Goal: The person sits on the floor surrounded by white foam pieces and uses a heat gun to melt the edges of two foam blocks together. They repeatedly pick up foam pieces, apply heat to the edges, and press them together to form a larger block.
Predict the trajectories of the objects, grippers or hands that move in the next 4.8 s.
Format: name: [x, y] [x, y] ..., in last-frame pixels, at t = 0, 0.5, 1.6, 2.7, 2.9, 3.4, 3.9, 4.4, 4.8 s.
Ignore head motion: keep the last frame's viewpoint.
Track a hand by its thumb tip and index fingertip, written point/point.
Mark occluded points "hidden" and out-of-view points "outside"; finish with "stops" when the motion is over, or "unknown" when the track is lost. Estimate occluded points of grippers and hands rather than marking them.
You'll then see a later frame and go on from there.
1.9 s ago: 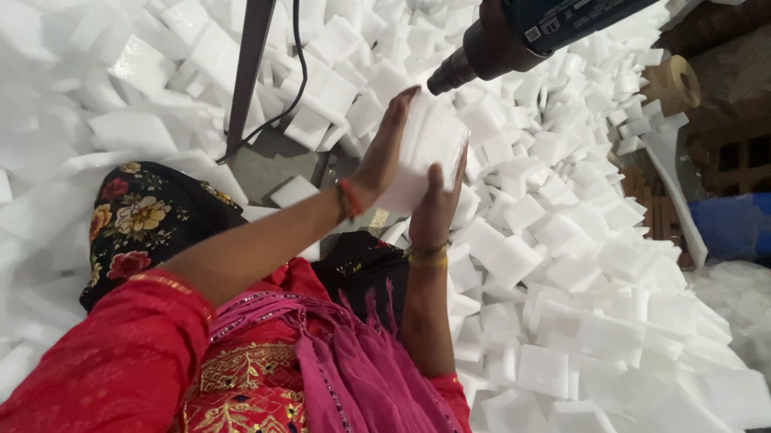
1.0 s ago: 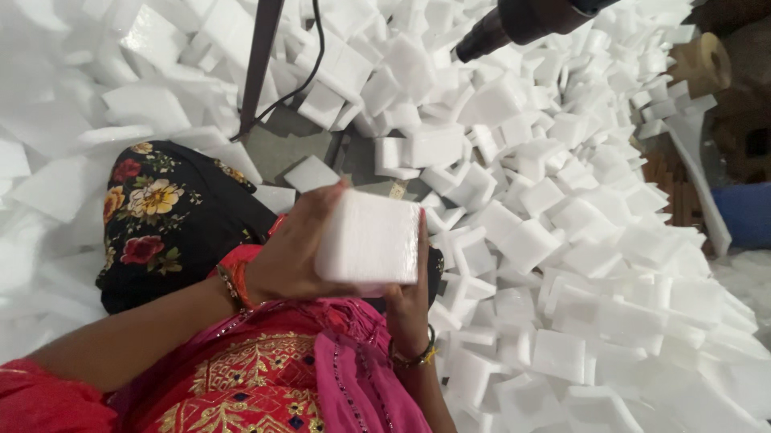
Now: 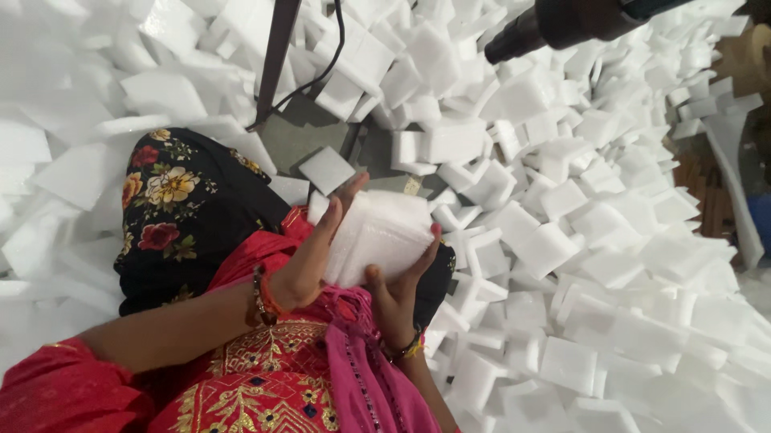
white foam corner block: [378, 238] [465, 78] [403, 222] [388, 251] hidden hidden hidden hidden hidden
L-shaped white foam piece: hidden hidden hidden hidden hidden [230, 82] [287, 170] [324, 169] [350, 198]
left hand: [332, 198]/[363, 176] [428, 18]/[478, 44] [365, 226]/[379, 197] [297, 217]/[296, 201] [280, 180]/[270, 161] [253, 90]/[239, 84] [279, 216]/[280, 200] [306, 204]/[300, 186] [309, 221]/[320, 192]
right hand: [368, 263]/[437, 225] [474, 92]/[504, 70] [372, 262]/[444, 249] [413, 256]/[430, 219] [596, 306]/[609, 306] [508, 276]/[509, 258] [318, 220]/[342, 193] [316, 202]/[314, 189] [350, 216]/[372, 192]

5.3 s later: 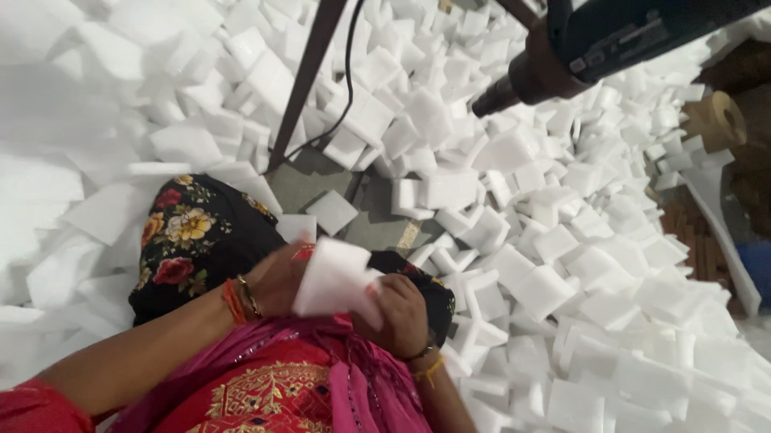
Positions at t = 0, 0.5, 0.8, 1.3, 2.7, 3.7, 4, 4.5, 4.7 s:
L-shaped white foam piece: [335, 279] [388, 262] [380, 277] [376, 278] [456, 140] [407, 275] [384, 277] [370, 264] [369, 266]
flat white foam square: hidden [333, 258] [350, 264] [356, 255] [453, 101] [380, 255] [354, 273] [331, 259] [331, 260]
left hand: [308, 238]/[346, 269] [342, 237]/[354, 222] [350, 242]/[357, 223] [352, 238]/[358, 220] [427, 50]/[464, 65] [389, 283]/[395, 217] [367, 323]/[363, 218] [352, 265]/[349, 211] [349, 259]/[349, 213]
right hand: [348, 311]/[366, 281] [365, 293]/[424, 256] [362, 305]/[426, 267] [360, 309]/[421, 269] [479, 138]/[466, 131] [381, 309]/[451, 268] [398, 303]/[428, 249] [353, 307]/[421, 248] [351, 307]/[420, 249]

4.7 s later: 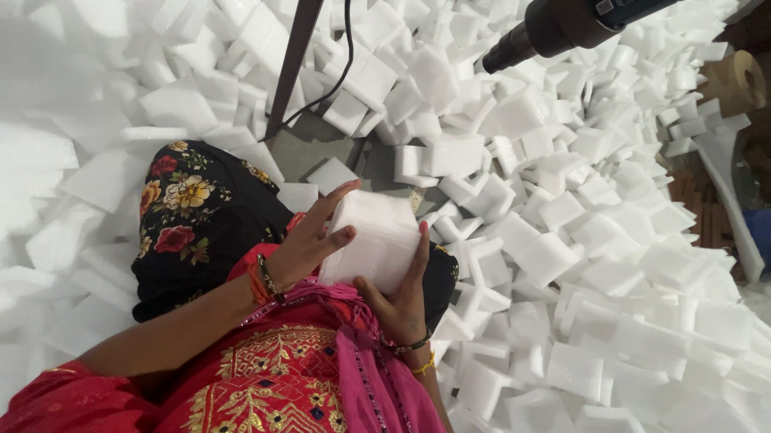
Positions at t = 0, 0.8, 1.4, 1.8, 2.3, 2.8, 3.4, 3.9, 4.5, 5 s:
L-shaped white foam piece: [375, 239] [376, 244] [418, 188] [491, 96] [431, 206] [414, 233] [329, 227] [331, 235] [334, 217] [335, 214]
flat white foam square: [336, 229] [342, 236] [382, 180] [458, 88] [399, 198] [380, 251] [307, 239] [309, 252] [309, 222] [309, 218]
left hand: [353, 231]/[354, 185] [335, 212]/[356, 184] [367, 133]/[407, 145] [445, 34]/[479, 59] [397, 188]/[414, 159] [375, 239]/[383, 191] [317, 201]/[336, 196] [316, 198]/[346, 216] [312, 199]/[337, 210] [303, 193]/[333, 202]
right hand: [356, 280]/[427, 223] [352, 285]/[425, 242] [399, 205]/[452, 176] [493, 100]/[522, 80] [406, 245]/[472, 221] [363, 284]/[435, 263] [367, 246]/[389, 210] [348, 246]/[375, 220] [351, 236]/[357, 226] [350, 237]/[358, 224]

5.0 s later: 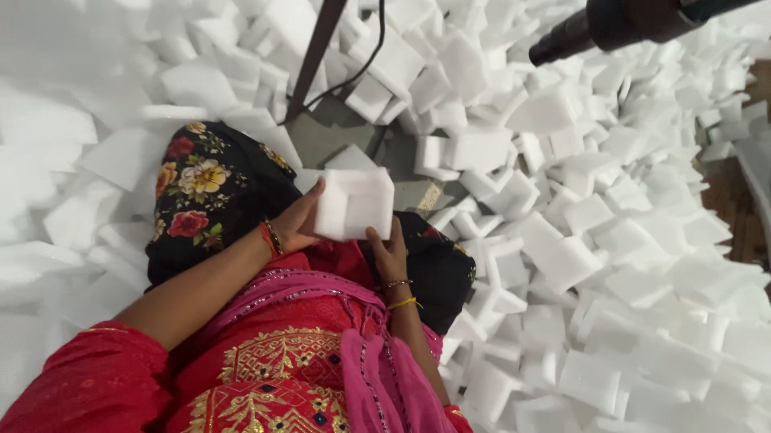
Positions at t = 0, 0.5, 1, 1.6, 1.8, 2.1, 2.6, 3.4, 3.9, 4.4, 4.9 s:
L-shaped white foam piece: [372, 100] [372, 100] [372, 100] [372, 100] [372, 100] [372, 100] [369, 194] [364, 209] [326, 245] [320, 248] [315, 224]
flat white foam square: [275, 142] [275, 142] [275, 142] [275, 142] [275, 142] [275, 142] [232, 132] [313, 207] [343, 217] [374, 227] hidden
left hand: [326, 182]/[355, 192] [330, 183]/[355, 190] [334, 188]/[351, 201] [328, 205]/[335, 211] [296, 203]/[306, 205] [186, 247]/[203, 242] [264, 164]/[269, 154] [314, 209]/[330, 202] [318, 203]/[354, 219] [323, 204]/[352, 231] [312, 180]/[342, 204]
right hand: [370, 229]/[378, 215] [364, 228]/[391, 199] [366, 228]/[386, 201] [633, 354]/[643, 327] [513, 228]/[499, 205] [369, 117]/[373, 107] [394, 214]/[401, 197] [355, 263]/[379, 223] [354, 274]/[373, 242] [351, 274]/[349, 257] [334, 250]/[353, 217]

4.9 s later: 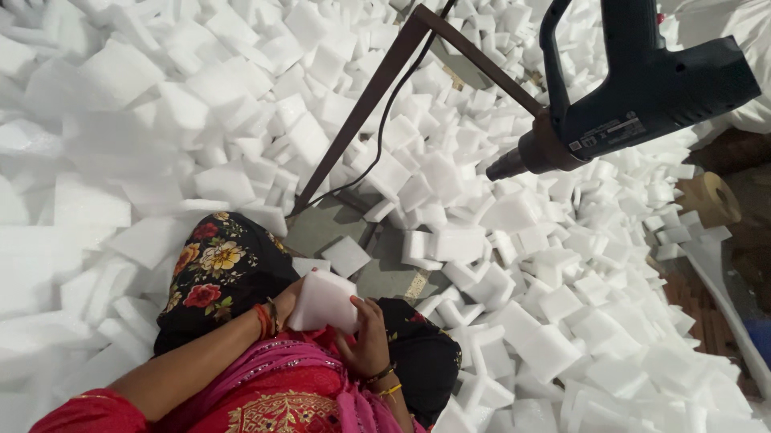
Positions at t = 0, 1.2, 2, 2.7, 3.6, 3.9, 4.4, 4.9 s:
L-shaped white foam piece: [325, 302] [330, 302] [327, 306] [321, 309] [370, 301] [385, 306] [397, 304] [403, 307]
flat white foam square: hidden hidden hidden hidden [341, 273] [352, 282] [361, 289] [370, 282]
left hand: [319, 265]/[344, 288] [334, 281]/[349, 302] [338, 286]/[355, 304] [323, 275]/[345, 289] [344, 281]/[353, 251] [350, 284]/[360, 256] [356, 294]/[371, 267] [362, 298]/[373, 263]
right hand: [337, 331]/[357, 298] [344, 330]/[363, 302] [335, 335]/[358, 298] [329, 337]/[347, 302] [351, 324]/[413, 293] [360, 332]/[425, 303] [368, 338]/[430, 309] [368, 342]/[434, 314]

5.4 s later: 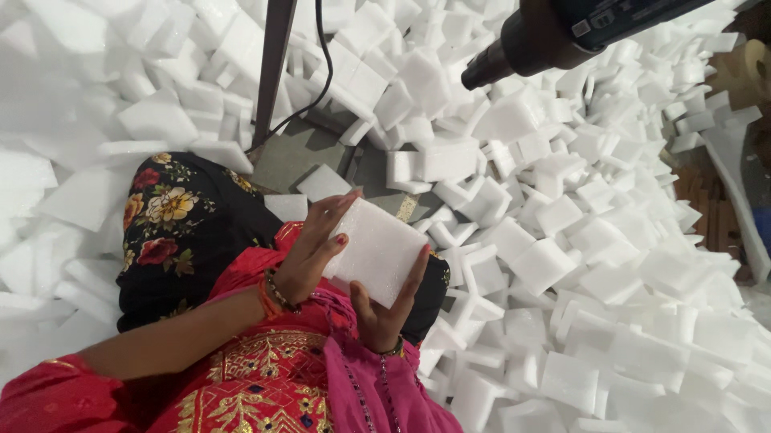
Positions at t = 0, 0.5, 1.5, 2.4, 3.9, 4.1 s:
L-shaped white foam piece: [379, 251] [401, 207] [415, 242] [363, 251] [447, 173] [412, 208]
flat white foam square: [346, 223] [384, 182] [383, 213] [327, 243] hidden hidden
left hand: [343, 239]/[352, 195] [371, 154]/[402, 147] [387, 242]/[398, 185] [343, 257]/[342, 198] [416, 141]/[429, 118] [377, 207]/[389, 169]
right hand: [354, 283]/[424, 249] [416, 210]/[434, 181] [390, 264]/[462, 230] [347, 292]/[418, 245] [434, 188]/[492, 150] [388, 242]/[455, 206]

